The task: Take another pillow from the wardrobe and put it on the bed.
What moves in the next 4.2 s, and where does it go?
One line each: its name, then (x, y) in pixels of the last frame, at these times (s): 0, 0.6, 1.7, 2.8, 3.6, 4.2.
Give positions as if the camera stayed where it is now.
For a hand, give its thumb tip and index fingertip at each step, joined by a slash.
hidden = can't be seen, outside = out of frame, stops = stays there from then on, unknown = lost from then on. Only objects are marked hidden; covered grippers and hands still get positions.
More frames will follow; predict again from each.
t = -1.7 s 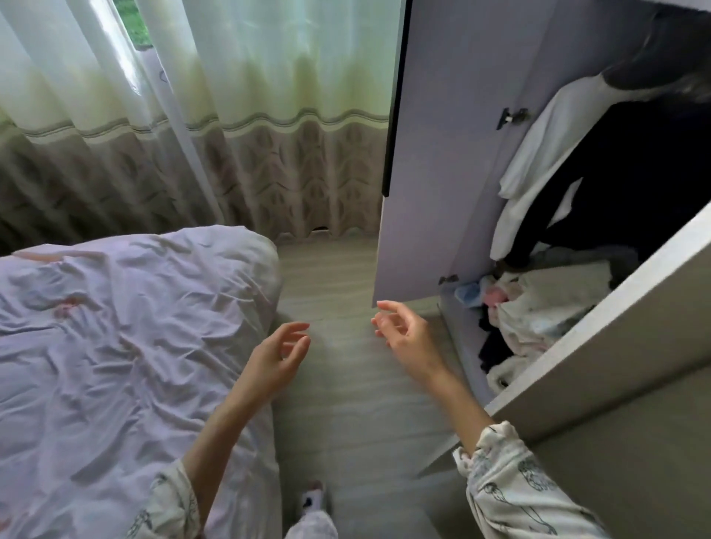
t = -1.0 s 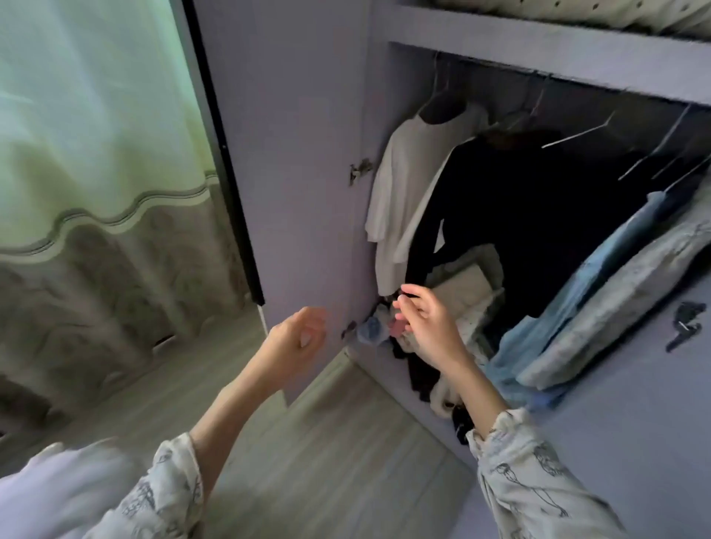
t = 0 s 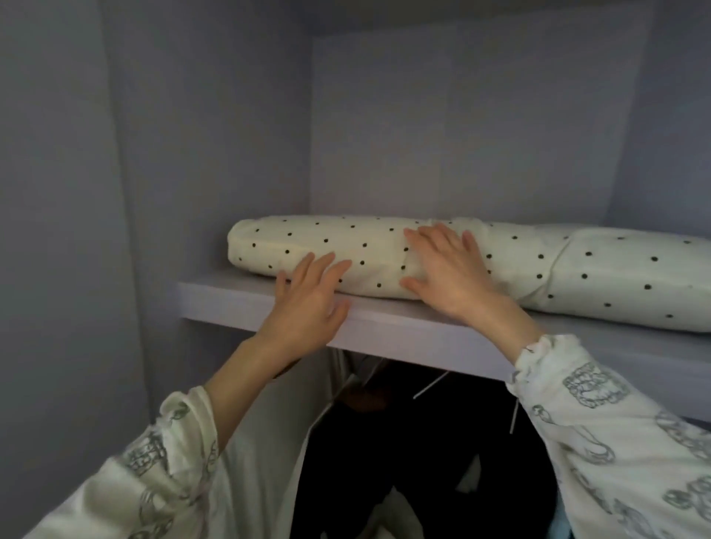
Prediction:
cream polka-dot pillow: (489, 264) (458, 262) (419, 297) (465, 277) (423, 362) (417, 358)
left hand: (345, 296)/(347, 256) (346, 273)/(355, 223) (358, 322)/(355, 271) (351, 284)/(331, 198) (338, 323)/(269, 264) (328, 341)/(277, 279)
right hand: (401, 276)/(407, 225) (403, 274)/(398, 233) (456, 401)/(425, 352) (433, 404)/(466, 368) (514, 395)/(588, 336) (528, 382)/(634, 392)

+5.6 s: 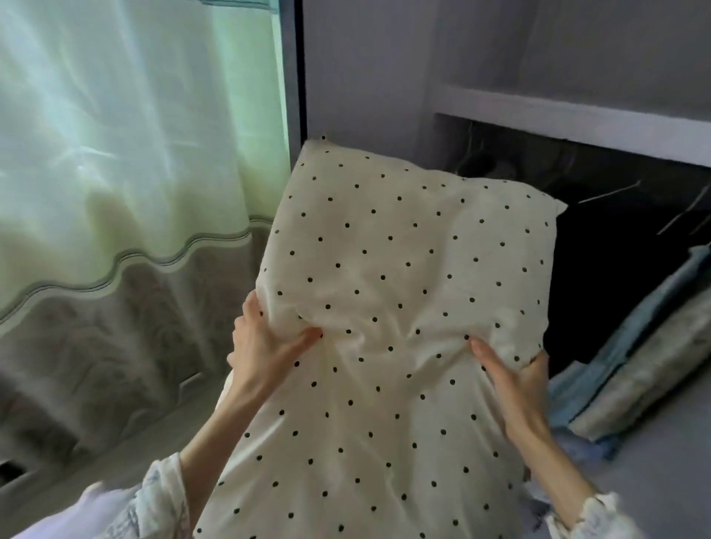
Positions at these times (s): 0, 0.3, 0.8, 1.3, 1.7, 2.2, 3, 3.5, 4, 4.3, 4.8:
cream polka-dot pillow: (394, 350) (298, 370) (91, 341) outside outside outside outside hidden hidden hidden hidden
left hand: (326, 327)/(263, 287) (214, 365)/(145, 317) outside outside outside outside unknown
right hand: (468, 343)/(510, 324) (388, 365)/(430, 340) (186, 297)/(236, 265) (35, 221)/(86, 193) outside outside outside unknown

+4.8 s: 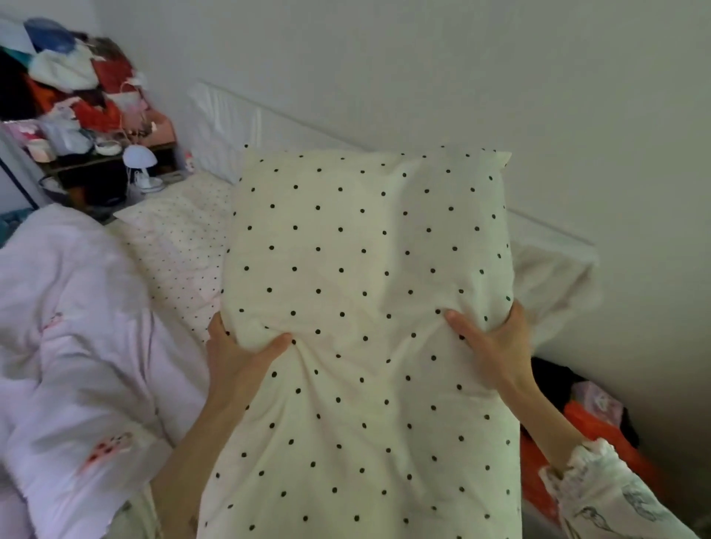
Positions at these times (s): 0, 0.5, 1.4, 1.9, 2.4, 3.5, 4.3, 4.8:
cream polka-dot pillow: (367, 350) (393, 310) (338, 322) (336, 325) (341, 320) stops
left hand: (288, 332)/(224, 305) (353, 305)/(300, 305) (326, 348)/(298, 350) (320, 352)/(292, 376) (334, 349)/(304, 368) (384, 395)/(352, 386) (382, 420)/(383, 422) (374, 379)/(343, 365)
right hand: (443, 312)/(492, 292) (437, 255)/(455, 238) (365, 287)/(369, 276) (369, 302)/(381, 296) (373, 294)/(382, 284) (430, 336)/(425, 313) (455, 340)/(452, 341) (414, 326)/(404, 310)

